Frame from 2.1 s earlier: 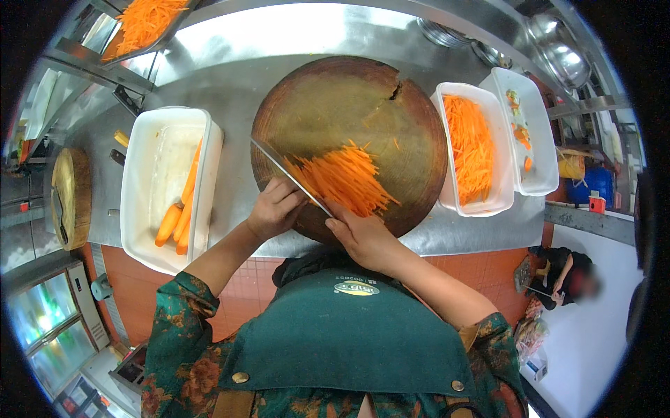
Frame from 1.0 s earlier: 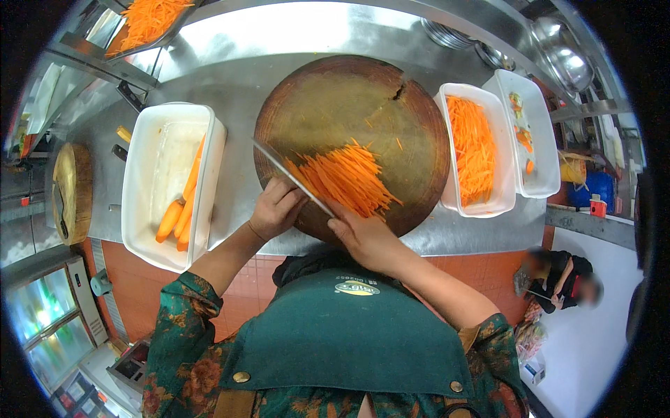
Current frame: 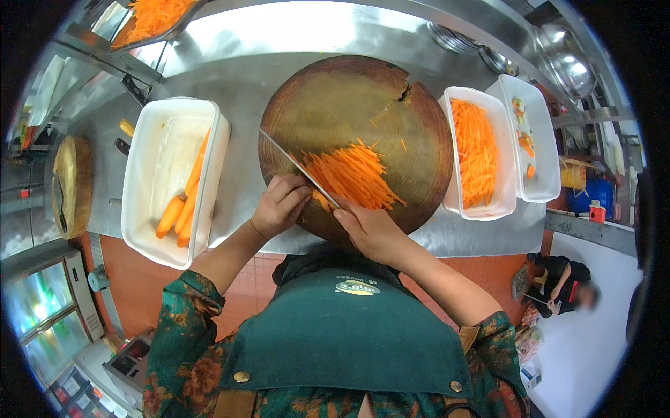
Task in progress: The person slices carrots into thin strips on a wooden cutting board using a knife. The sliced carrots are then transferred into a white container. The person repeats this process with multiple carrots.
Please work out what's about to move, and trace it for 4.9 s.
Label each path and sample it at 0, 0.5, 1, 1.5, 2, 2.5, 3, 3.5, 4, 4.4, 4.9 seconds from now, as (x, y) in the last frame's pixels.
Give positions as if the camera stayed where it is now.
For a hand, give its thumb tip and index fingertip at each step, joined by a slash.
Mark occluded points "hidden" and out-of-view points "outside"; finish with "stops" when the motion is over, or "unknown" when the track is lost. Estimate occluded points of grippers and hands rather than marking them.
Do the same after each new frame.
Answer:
steel cleaver with black handle: (306, 173) (306, 174) (307, 174) (307, 172) (306, 178) (305, 187) (303, 186) (398, 147) (427, 163) (393, 153) (329, 196)
left hand: (305, 198)/(310, 189) (306, 197)/(310, 189) (307, 197)/(310, 189) (301, 199)/(306, 190) (300, 199)/(306, 190) (297, 201)/(303, 189) (296, 199)/(299, 190) (317, 210)/(321, 201) (340, 235)/(346, 224) (322, 236)/(325, 227) (304, 213)/(309, 204)
right hand: (337, 218)/(333, 200) (338, 216)/(333, 200) (338, 215)/(332, 199) (336, 216)/(329, 199) (337, 218)/(329, 203) (336, 220)/(328, 207) (329, 216)/(325, 206) (427, 182)/(420, 207) (454, 195)/(447, 219) (431, 196)/(424, 221) (369, 228)/(357, 220)

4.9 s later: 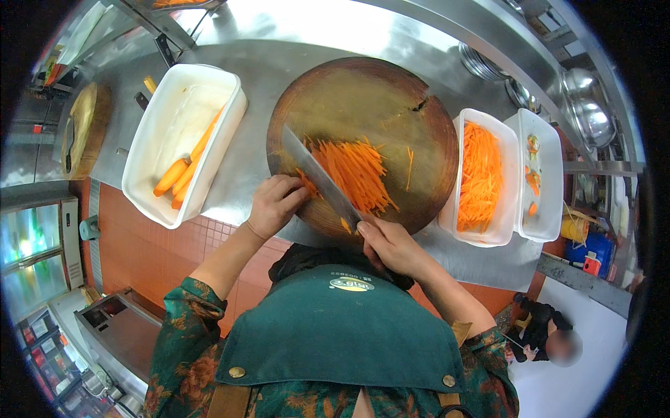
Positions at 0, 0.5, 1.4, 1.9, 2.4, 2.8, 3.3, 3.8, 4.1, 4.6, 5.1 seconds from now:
steel cleaver with black handle: (326, 186) (312, 187) (310, 180) (307, 179) (314, 169) (427, 185) (366, 184) (484, 196) (504, 222) (510, 223) (524, 214)
pile of julienned carrot strips: (351, 175) (351, 175) (351, 175) (351, 175) (351, 175) (351, 175) (350, 161) (493, 171) (491, 179) (503, 186) (503, 186)
left hand: (299, 199)/(306, 191) (302, 199)/(307, 191) (302, 198)/(305, 190) (299, 197)/(303, 189) (299, 195)/(302, 187) (312, 178)/(292, 156) (360, 168)/(315, 137) (487, 175)/(471, 130) (487, 202)/(483, 164) (514, 223)/(526, 191) (475, 246)/(501, 216)
right hand: (358, 225)/(349, 216) (343, 231)/(338, 215) (338, 222)/(332, 207) (335, 221)/(330, 215) (348, 207)/(345, 222) (452, 212)/(435, 239) (382, 209)/(375, 240) (489, 221)/(470, 231) (504, 242)/(493, 252) (507, 251)/(491, 255) (518, 242)/(504, 242)

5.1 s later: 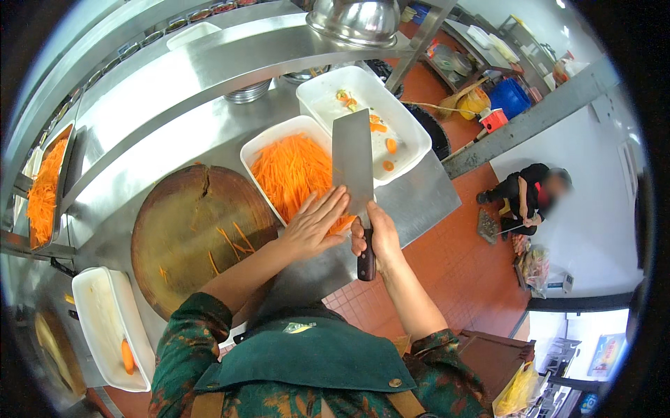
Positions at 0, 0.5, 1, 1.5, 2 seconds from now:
steel cleaver with black handle: (355, 173) (319, 185) (322, 213) (319, 233) (289, 236)
left hand: (344, 239)/(343, 194) (280, 166)/(264, 129) (332, 204)/(340, 165) (289, 147)/(287, 128) (174, 244)/(172, 234)
right hand: (372, 200)/(360, 213) (351, 225)/(353, 203) (352, 239)/(359, 223) (362, 265)/(359, 239) (325, 254)/(321, 268)

